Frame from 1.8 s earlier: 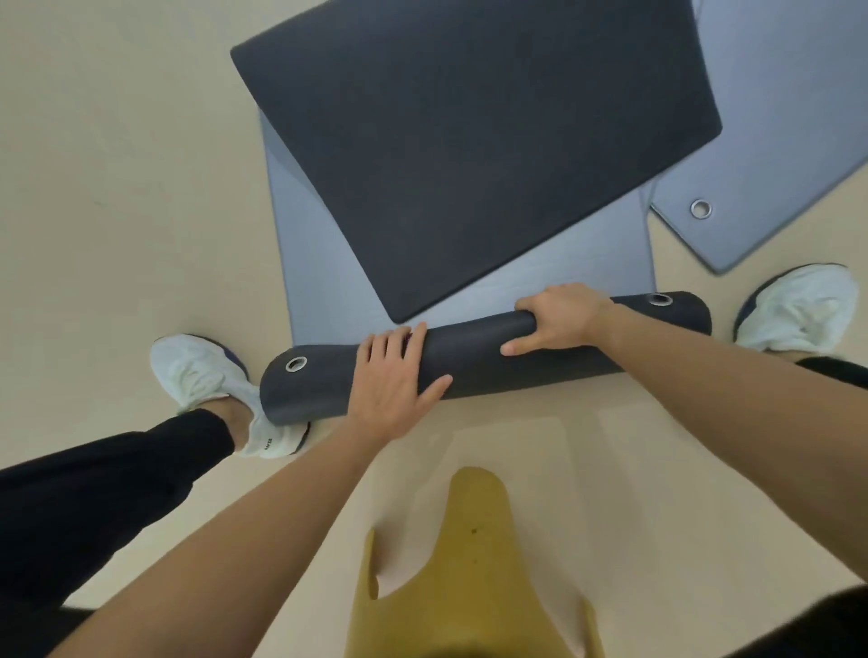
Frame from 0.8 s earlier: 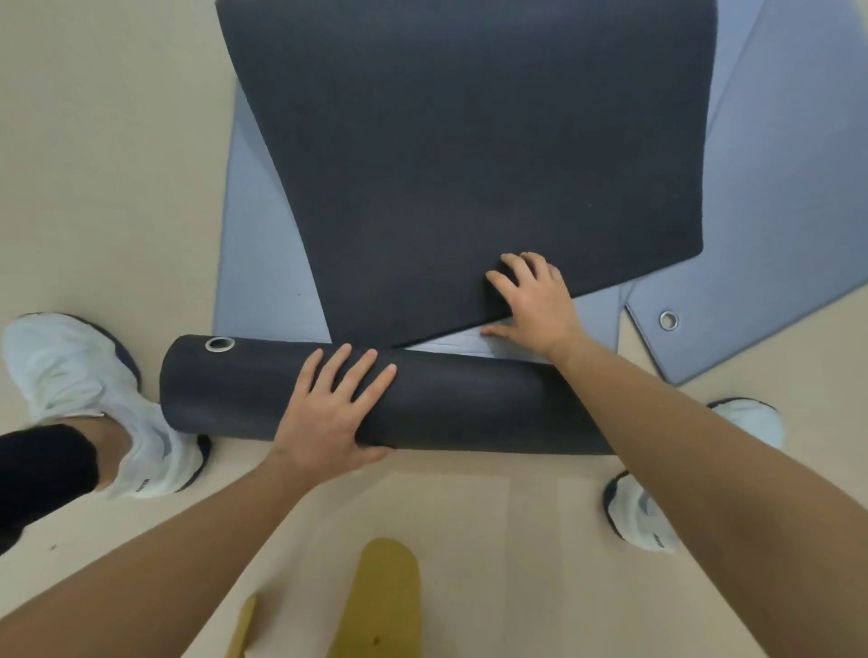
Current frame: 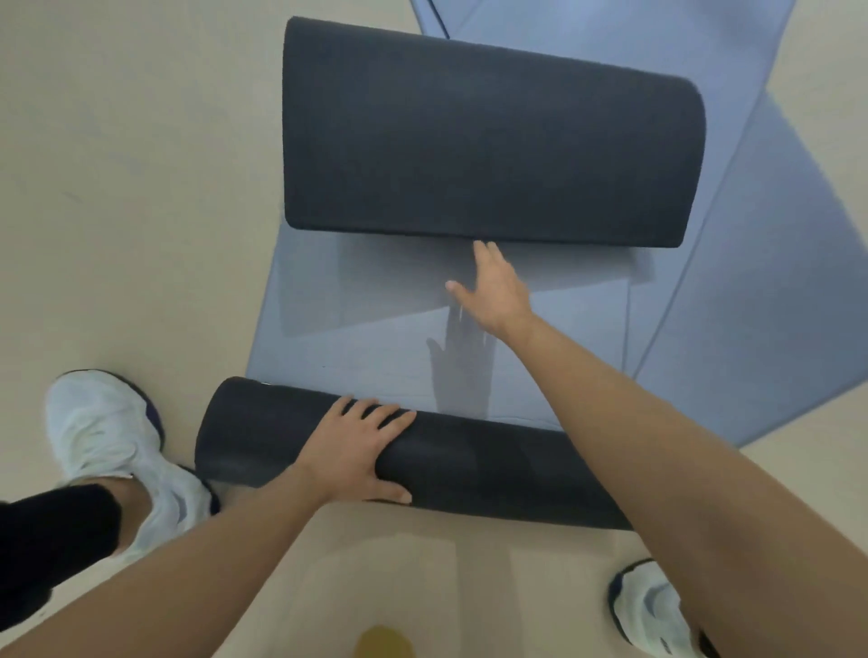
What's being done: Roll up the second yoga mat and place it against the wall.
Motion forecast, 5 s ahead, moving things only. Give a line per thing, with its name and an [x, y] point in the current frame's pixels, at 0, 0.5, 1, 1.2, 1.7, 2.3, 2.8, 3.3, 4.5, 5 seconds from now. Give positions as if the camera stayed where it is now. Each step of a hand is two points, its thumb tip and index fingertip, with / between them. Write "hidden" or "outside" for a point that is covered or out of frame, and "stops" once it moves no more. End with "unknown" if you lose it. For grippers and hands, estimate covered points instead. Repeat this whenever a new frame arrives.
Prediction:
blue-grey yoga mat with black underside: [441, 319] [462, 319] [467, 299] [475, 289] [485, 260] [448, 401] [432, 449] [422, 443] [426, 394] [484, 355]
left hand: [413, 495]/[412, 411] [422, 451]/[414, 382] [434, 441]/[430, 356] [436, 432]/[443, 334] [454, 364]/[456, 293] [411, 549]/[410, 465] [430, 606]/[424, 495] [424, 612]/[421, 503] [432, 545]/[446, 447] [443, 518]/[485, 442]
right hand: [454, 278]/[475, 253] [477, 526]/[493, 434] [481, 405]/[494, 345] [487, 376]/[505, 324] [500, 392]/[521, 304] [476, 551]/[495, 488] [491, 507]/[508, 473] [635, 465]/[640, 460] [648, 385]/[665, 391] [684, 417]/[693, 425]

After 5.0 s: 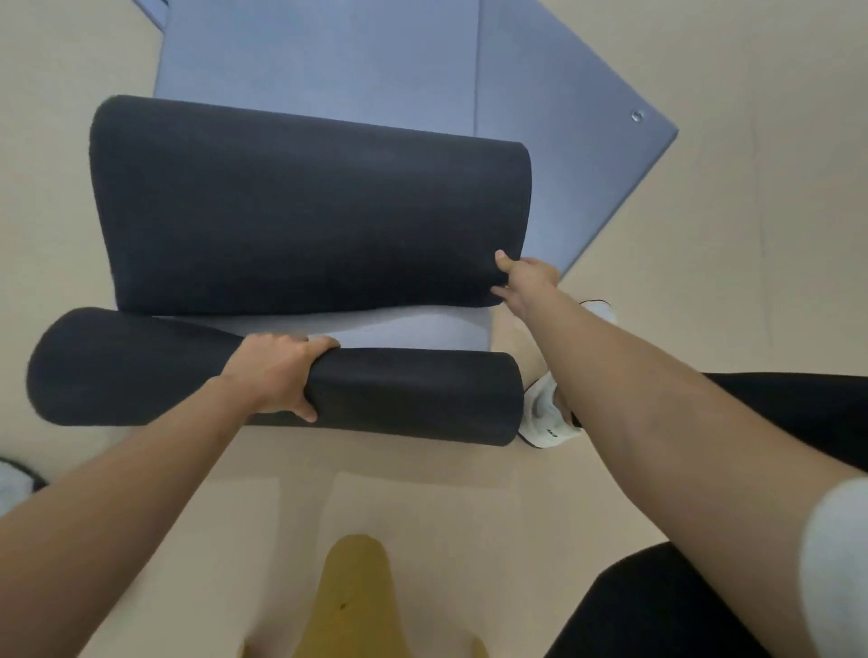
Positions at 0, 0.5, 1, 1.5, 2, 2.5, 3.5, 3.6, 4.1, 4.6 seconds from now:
blue-grey yoga mat with black underside: [305, 278] [306, 246] [319, 231] [327, 229] [312, 285] [315, 281] [296, 231] [295, 222] [291, 193] [292, 191]
left hand: [324, 419]/[338, 347] [345, 395]/[329, 316] [342, 323]/[320, 301] [312, 370]/[322, 289] [331, 428]/[313, 385] [348, 442]/[323, 367] [308, 339]/[276, 262] [306, 317]/[271, 241] [296, 255]/[267, 196] [292, 277]/[265, 214]
right hand: [493, 257]/[510, 262] [418, 160]/[455, 136] [357, 362]/[370, 298] [383, 375]/[370, 294] [408, 404]/[388, 360] [394, 353]/[405, 305] [356, 307]/[364, 237] [347, 278]/[353, 220] [341, 274]/[341, 189] [336, 262]/[343, 200]

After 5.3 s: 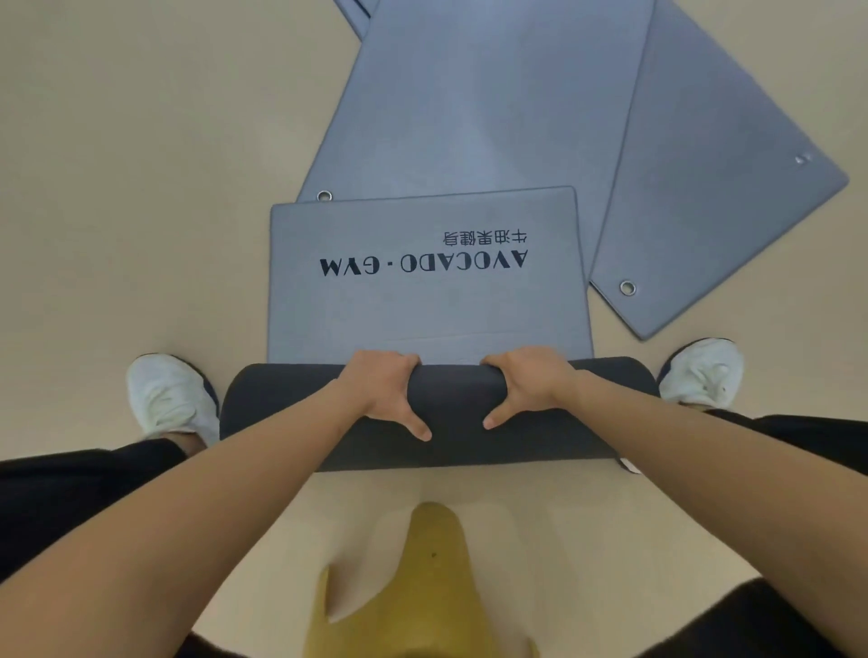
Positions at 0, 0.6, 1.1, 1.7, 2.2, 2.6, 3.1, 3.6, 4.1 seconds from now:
blue-grey yoga mat with black underside: [437, 346] [427, 350] [425, 325] [416, 285] [390, 255] [394, 243] [489, 235] [484, 214] [451, 190]
left hand: [433, 437]/[412, 378] [444, 440]/[425, 362] [435, 351]/[408, 305] [383, 328]/[360, 276] [318, 259]/[288, 226] [253, 268]/[230, 270] [351, 278]/[338, 297] [369, 334]/[348, 314] [339, 284]/[320, 264]
right hand: [482, 425]/[484, 372] [475, 341]/[491, 309] [470, 404]/[468, 341] [456, 259]/[470, 222] [398, 298]/[406, 238] [400, 263]/[399, 206] [395, 326]/[398, 275] [379, 309]/[376, 247] [385, 306]/[371, 253]

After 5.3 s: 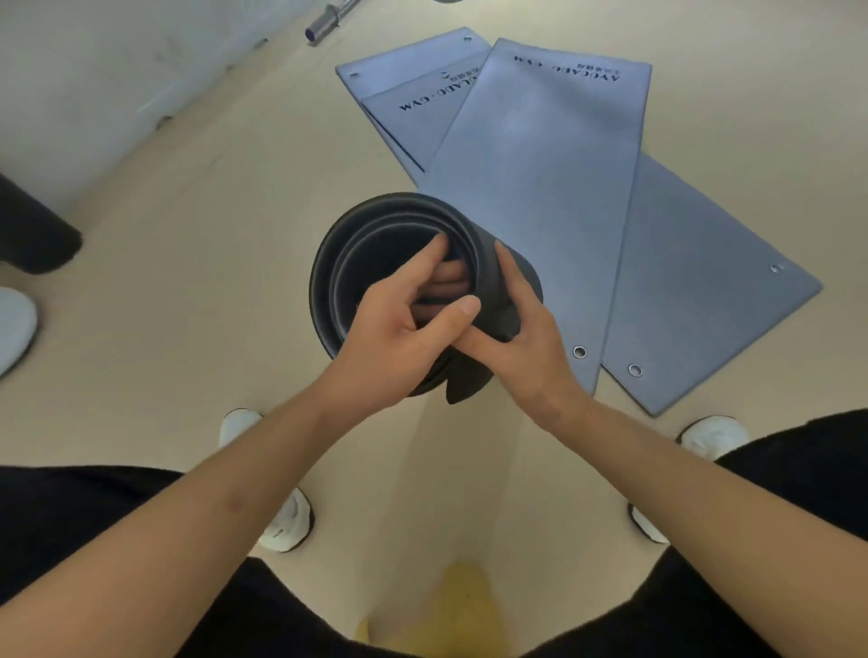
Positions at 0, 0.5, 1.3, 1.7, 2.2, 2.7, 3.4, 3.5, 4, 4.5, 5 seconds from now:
blue-grey yoga mat with black underside: [420, 292] [411, 311] [436, 287] [473, 251] [514, 76] outside outside outside outside outside outside
left hand: [462, 301]/[461, 233] [465, 363]/[418, 256] [374, 296]/[375, 285] [429, 280]/[418, 248] [467, 93]/[471, 64] outside outside outside outside outside outside
right hand: [448, 314]/[492, 245] [465, 327]/[480, 262] [518, 279]/[522, 232] [545, 280]/[543, 192] [590, 99]/[562, 9] outside outside outside outside outside outside

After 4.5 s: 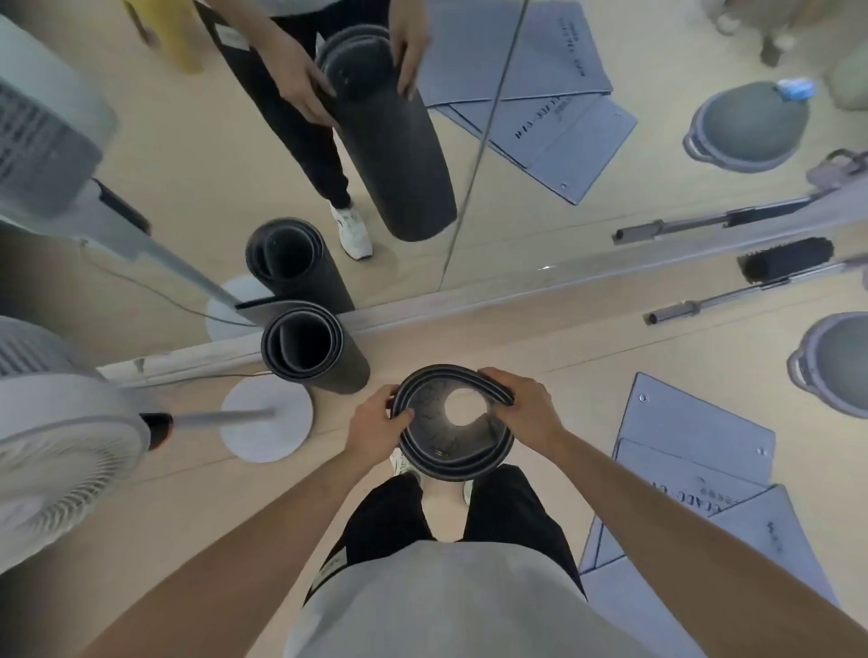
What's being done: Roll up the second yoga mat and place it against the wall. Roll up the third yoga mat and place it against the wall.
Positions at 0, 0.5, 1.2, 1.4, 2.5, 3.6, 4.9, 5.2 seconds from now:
blue-grey yoga mat with black underside: [448, 423] [402, 329] [403, 318] [410, 313] hidden hidden hidden hidden
blue-grey yoga mat with black underside: [726, 583] [726, 583] [726, 583] [726, 583] [726, 583] [726, 583] outside outside
left hand: [411, 409]/[404, 393] [388, 360]/[367, 340] [403, 353]/[390, 344] [403, 349]/[402, 344] outside outside outside outside
right hand: [502, 411]/[478, 376] [437, 321]/[422, 302] [446, 317]/[444, 292] [472, 335]/[464, 324] outside outside outside outside

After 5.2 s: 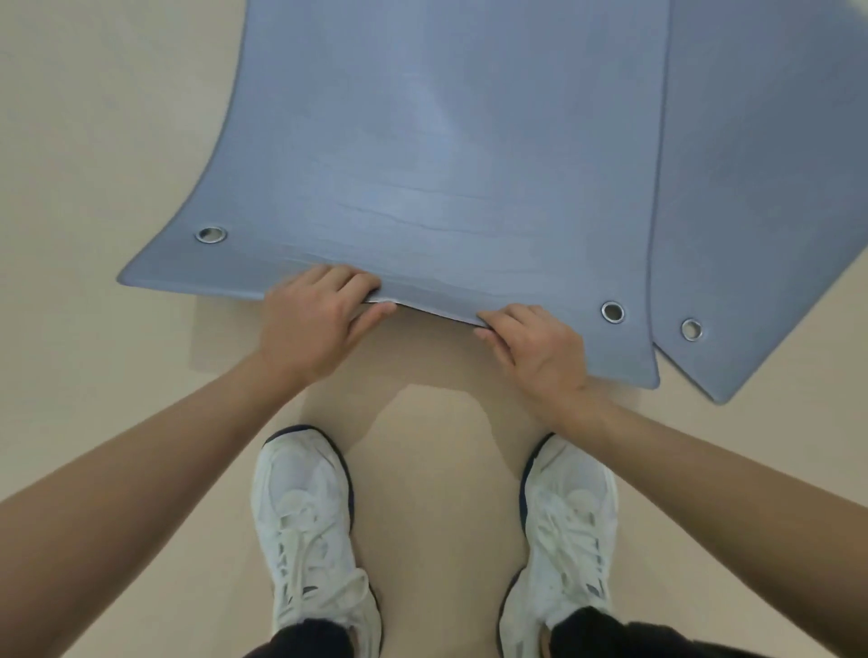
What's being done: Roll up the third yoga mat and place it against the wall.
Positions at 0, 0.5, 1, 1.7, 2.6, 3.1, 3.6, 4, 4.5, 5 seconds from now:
blue-grey yoga mat with black underside: [441, 170] [496, 157] [497, 218] [497, 229] [507, 164] [498, 238] [486, 246] [488, 236] [497, 191] [496, 156]
left hand: [389, 293]/[364, 287] [446, 324]/[385, 344] [456, 359]/[465, 315] [444, 358]/[445, 291] [468, 292]/[418, 240] [446, 394]/[390, 347] [451, 347]/[410, 333] [436, 315]/[405, 304] [459, 337]/[424, 253] [466, 262]/[437, 216]
right hand: [481, 321]/[488, 318] [601, 330]/[616, 352] [566, 320]/[581, 334] [558, 327]/[573, 287] [546, 262]/[593, 270] [539, 369]/[597, 374] [547, 383]/[582, 329] [536, 385]/[563, 316] [537, 283]/[567, 284] [537, 309]/[575, 225]

